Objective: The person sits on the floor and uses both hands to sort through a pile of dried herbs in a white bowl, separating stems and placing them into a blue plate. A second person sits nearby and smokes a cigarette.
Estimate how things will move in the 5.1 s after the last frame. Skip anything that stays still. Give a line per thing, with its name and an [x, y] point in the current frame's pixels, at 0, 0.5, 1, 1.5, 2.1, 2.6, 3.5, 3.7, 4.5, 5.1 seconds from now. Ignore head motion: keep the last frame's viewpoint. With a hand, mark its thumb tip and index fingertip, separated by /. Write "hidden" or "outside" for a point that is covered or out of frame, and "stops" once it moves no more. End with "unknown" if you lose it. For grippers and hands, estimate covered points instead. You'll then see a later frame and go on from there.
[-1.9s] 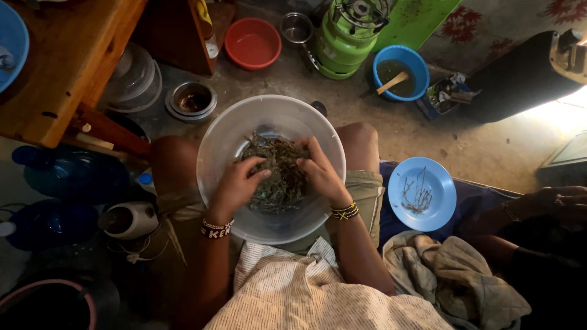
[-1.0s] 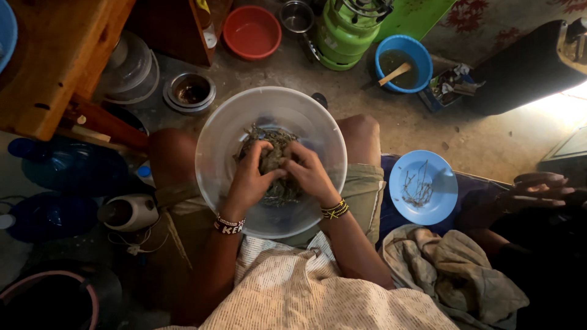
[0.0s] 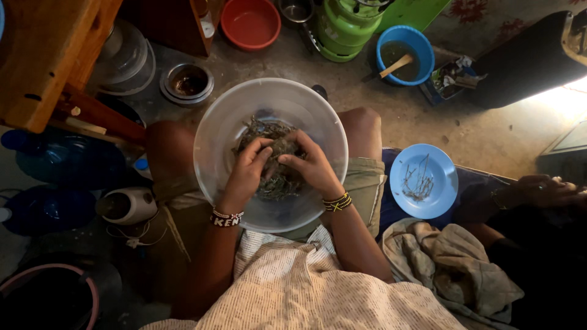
pile of dried herbs: [273, 159] [273, 159] [271, 155] [272, 156] [274, 156] [274, 156] [273, 158] [275, 158] [269, 149] [281, 153]
left hand: [270, 150]/[278, 146] [274, 154]/[269, 149] [247, 135]/[251, 142] [273, 152]/[268, 157] [278, 150]/[274, 152] [277, 162]/[275, 169] [268, 146]/[271, 150] [251, 143]/[253, 147] [277, 157]/[270, 156] [262, 144]/[257, 150]
right hand: [279, 158]/[283, 142] [282, 147]/[295, 147] [285, 162]/[293, 160] [276, 164]/[278, 144] [295, 148]/[300, 152] [293, 166]/[290, 162] [289, 149]/[290, 152] [314, 134]/[314, 144] [283, 161]/[281, 157] [302, 171]/[305, 179]

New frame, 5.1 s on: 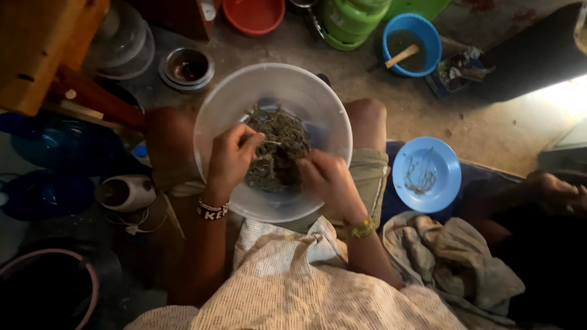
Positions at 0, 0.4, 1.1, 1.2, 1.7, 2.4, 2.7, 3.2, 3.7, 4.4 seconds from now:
thin herb stem: [271, 142] [281, 161] [276, 154] [277, 155] [283, 175] hidden hidden hidden hidden hidden
thin herb stem: hidden hidden hidden hidden hidden hidden hidden [286, 159] [272, 150] hidden
left hand: [262, 135]/[257, 141] [282, 154]/[274, 167] [265, 139]/[263, 152] [271, 143]/[269, 153] [282, 176]/[277, 181] [258, 157]/[264, 155] [268, 157]/[270, 153] [282, 155]/[282, 155] [269, 140]/[264, 148] [262, 136]/[248, 147]
right hand: [303, 164]/[305, 171] [283, 165]/[286, 163] [287, 163]/[295, 159] [284, 161]/[290, 152] [292, 175]/[292, 175] [367, 152]/[368, 153] [413, 160]/[422, 155] [288, 160]/[288, 163] [289, 164]/[297, 173] [284, 168]/[286, 172]

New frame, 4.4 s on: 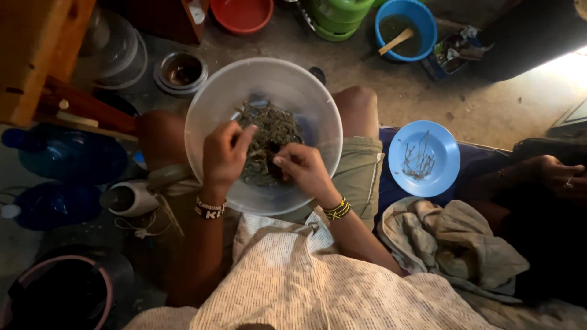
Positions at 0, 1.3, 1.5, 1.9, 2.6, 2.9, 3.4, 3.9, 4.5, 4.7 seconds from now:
left hand: [252, 129]/[239, 142] [269, 146]/[268, 153] [272, 150]/[270, 154] [246, 136]/[235, 159] [261, 150]/[259, 148] [266, 144]/[268, 146] [245, 126]/[242, 128] [253, 131]/[253, 135] [239, 120]/[239, 124] [255, 125]/[255, 130]
right hand: [276, 160]/[279, 164] [278, 156]/[281, 143] [280, 156]/[282, 151] [307, 152]/[312, 151] [385, 155]/[383, 148] [273, 150]/[274, 141] [273, 158]/[283, 164] [260, 146]/[264, 144] [283, 145]/[292, 162] [275, 143]/[278, 146]

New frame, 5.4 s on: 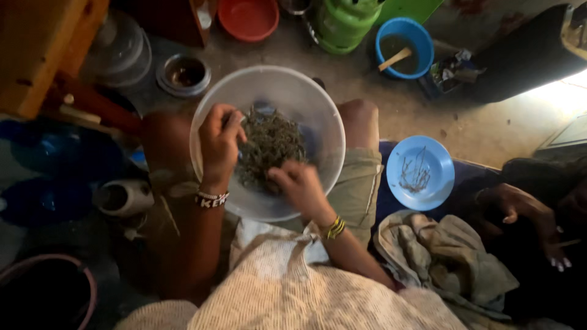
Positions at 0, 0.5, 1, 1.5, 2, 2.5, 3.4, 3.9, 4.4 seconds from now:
left hand: [238, 113]/[240, 118] [279, 140]/[278, 145] [257, 135]/[250, 150] [293, 156]/[298, 144] [278, 155]/[280, 156] [268, 143]/[270, 144] [239, 126]/[244, 129] [293, 167]/[289, 155] [263, 169]/[259, 164]
right hand: [274, 174]/[284, 182] [281, 155]/[280, 153] [397, 165]/[390, 159] [364, 163]/[362, 162] [283, 164]/[283, 170] [274, 164]/[278, 165] [294, 161]/[302, 172] [308, 154]/[311, 157] [417, 166]/[428, 163]

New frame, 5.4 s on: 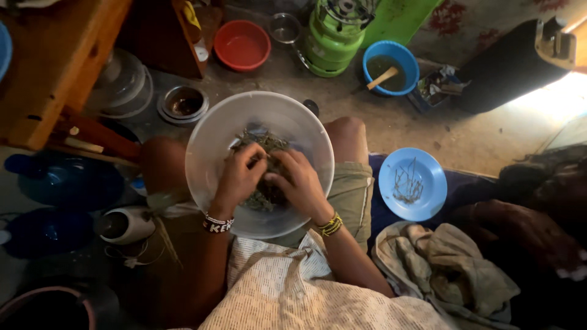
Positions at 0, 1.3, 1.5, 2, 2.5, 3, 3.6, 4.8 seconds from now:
thin herb stem: [267, 154] [238, 138] [262, 167] [263, 168] [252, 148] [254, 155] [255, 163] hidden
left hand: [264, 160]/[263, 157] [238, 144]/[238, 155] [256, 151]/[264, 147] [260, 154]/[260, 164] [244, 136]/[248, 146] [263, 152]/[263, 162] [251, 143]/[251, 153] [258, 138]/[262, 134]
right hand: [274, 175]/[278, 157] [274, 178]/[276, 183] [273, 172]/[272, 175] [267, 170]/[268, 182] [277, 169]/[280, 181] [265, 169]/[265, 178] [271, 175]/[272, 166] [375, 175]/[380, 167]

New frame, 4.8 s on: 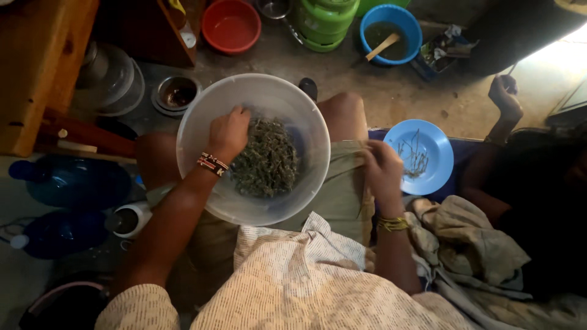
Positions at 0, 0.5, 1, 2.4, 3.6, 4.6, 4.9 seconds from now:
pile of dried herbs: [264, 157] [264, 157] [257, 155] [249, 148] [251, 147] [256, 149] [251, 145]
left hand: [242, 124]/[246, 120] [255, 143]/[257, 135] [249, 144]/[245, 144] [252, 154]/[250, 155] [269, 163]/[264, 171] [269, 157]/[266, 153] [268, 162]/[261, 164]
right hand: [365, 150]/[369, 142] [264, 146]/[261, 135] [278, 150]/[283, 151] [257, 159]/[262, 157] [282, 163]/[280, 161] [276, 158]/[273, 148] [273, 164]/[275, 162]

